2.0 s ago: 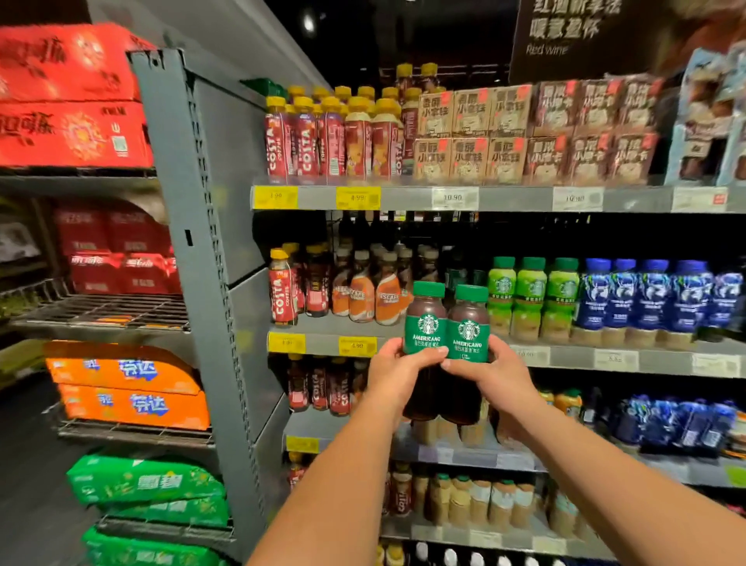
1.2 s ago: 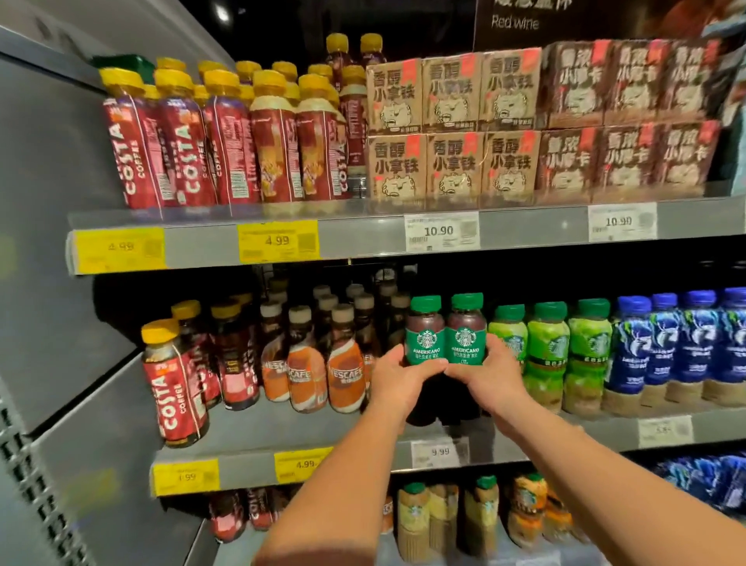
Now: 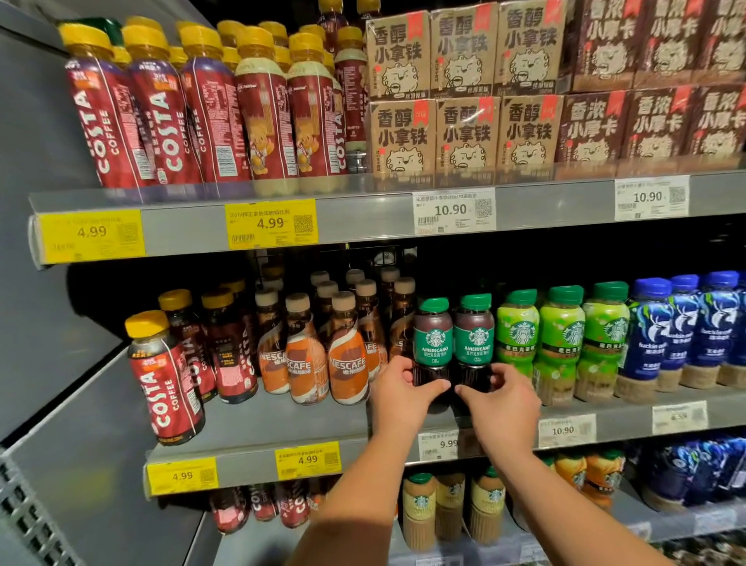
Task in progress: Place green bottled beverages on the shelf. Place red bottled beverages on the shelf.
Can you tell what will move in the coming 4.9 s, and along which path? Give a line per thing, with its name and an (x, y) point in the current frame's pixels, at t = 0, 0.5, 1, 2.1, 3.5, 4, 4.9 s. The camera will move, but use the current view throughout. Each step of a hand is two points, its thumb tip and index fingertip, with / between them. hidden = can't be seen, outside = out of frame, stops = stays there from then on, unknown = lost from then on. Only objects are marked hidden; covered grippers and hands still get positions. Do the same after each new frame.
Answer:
left hand: (449, 379)/(420, 366) (443, 385)/(412, 366) (422, 464)/(414, 454) outside outside outside outside
right hand: (459, 382)/(490, 364) (479, 391)/(499, 381) (483, 462)/(491, 438) outside outside outside outside

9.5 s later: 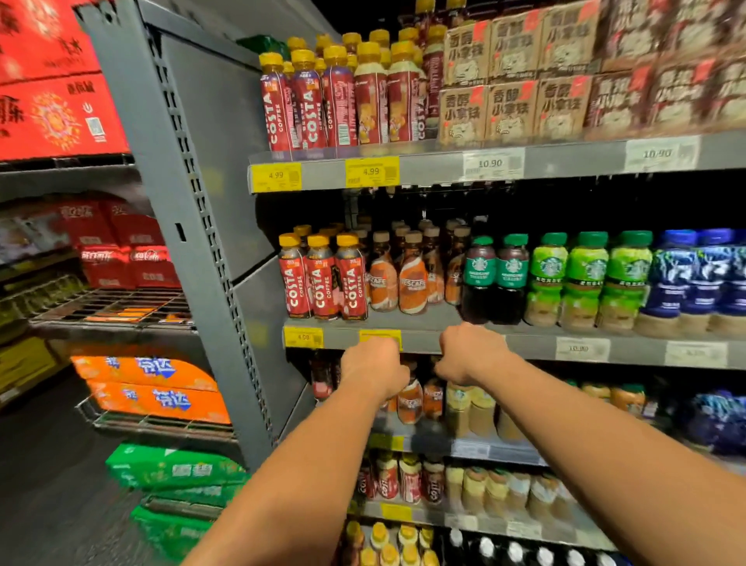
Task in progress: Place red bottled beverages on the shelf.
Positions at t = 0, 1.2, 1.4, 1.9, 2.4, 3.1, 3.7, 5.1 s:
red Costa coffee bottle: hidden hidden hidden outside outside outside outside (335, 499)
red Costa coffee bottle: hidden outside outside outside outside outside outside (369, 499)
left hand: (401, 364)/(391, 362) outside outside outside outside outside outside (348, 532)/(347, 512)
right hand: (440, 359)/(447, 347) outside outside outside outside outside outside (352, 534)/(370, 502)

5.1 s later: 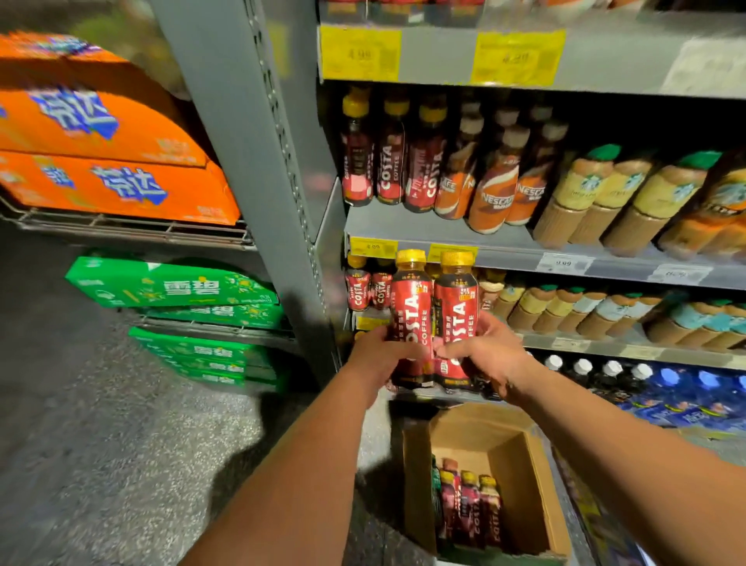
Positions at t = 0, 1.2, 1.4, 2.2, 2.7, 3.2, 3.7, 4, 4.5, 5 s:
red Costa coffee bottle: (411, 319) (367, 174) (361, 172) (360, 180) stops
red Costa coffee bottle: (456, 319) (407, 176) (400, 179) stops
left hand: (431, 355)/(423, 333) (381, 203)/(370, 177) (372, 199)/(366, 175) (368, 238)/(364, 226) (430, 293)/(421, 280) (497, 370)/(494, 357) (589, 400)/(569, 380) (551, 436)/(544, 433) (475, 471)/(471, 469) (453, 497)/(432, 483)
right hand: (434, 356)/(447, 322) (386, 208)/(401, 180) (384, 211)/(398, 183) (409, 234)/(424, 217) (493, 287)/(502, 280) (578, 385)/(578, 365) (639, 412)/(641, 406) (592, 443)/(598, 447) (521, 470)/(525, 467) (472, 517)/(476, 515)

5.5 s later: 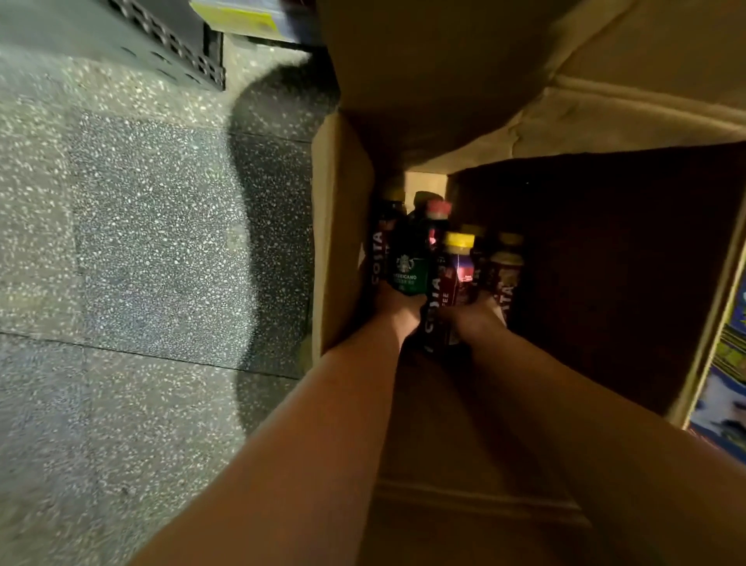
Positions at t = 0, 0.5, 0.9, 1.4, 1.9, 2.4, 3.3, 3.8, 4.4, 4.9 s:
green Starbucks Americano bottle: (408, 271) (439, 282) (456, 321) hidden hidden hidden hidden hidden hidden hidden
purple and red Costa bottle: (450, 292) (482, 307) (548, 344) hidden hidden hidden hidden hidden hidden hidden
left hand: (425, 297)/(393, 280) (451, 302)/(422, 278) (490, 363)/(460, 310) unknown
right hand: (429, 311)/(459, 293) (457, 319)/(486, 297) (516, 386)/(526, 326) unknown

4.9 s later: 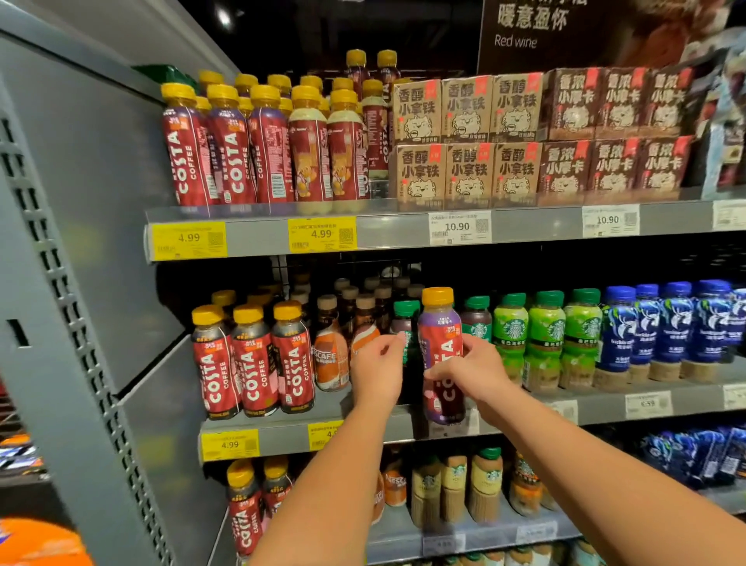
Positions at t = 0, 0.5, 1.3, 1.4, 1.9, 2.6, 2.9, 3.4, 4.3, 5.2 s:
purple and red Costa bottle: (441, 356) (397, 324) (246, 170) (239, 159) (214, 124) (210, 153) (207, 155) (188, 155) (179, 160) (179, 160)
left hand: (400, 331)/(409, 337) (410, 299)/(405, 303) (252, 132)/(243, 134) (240, 123)/(234, 127) (202, 85)/(203, 99) (142, 115)/(181, 140) (122, 116)/(158, 140) (106, 117)/(150, 147) (244, 220)/(243, 209) (395, 530)/(387, 522)
right hand: (424, 377)/(435, 349) (395, 351)/(397, 319) (233, 190)/(233, 155) (221, 176)/(224, 142) (188, 130)/(194, 111) (189, 151)/(197, 146) (212, 164)/(214, 148) (184, 168)/(198, 159) (304, 209)/(314, 215) (440, 531)/(468, 547)

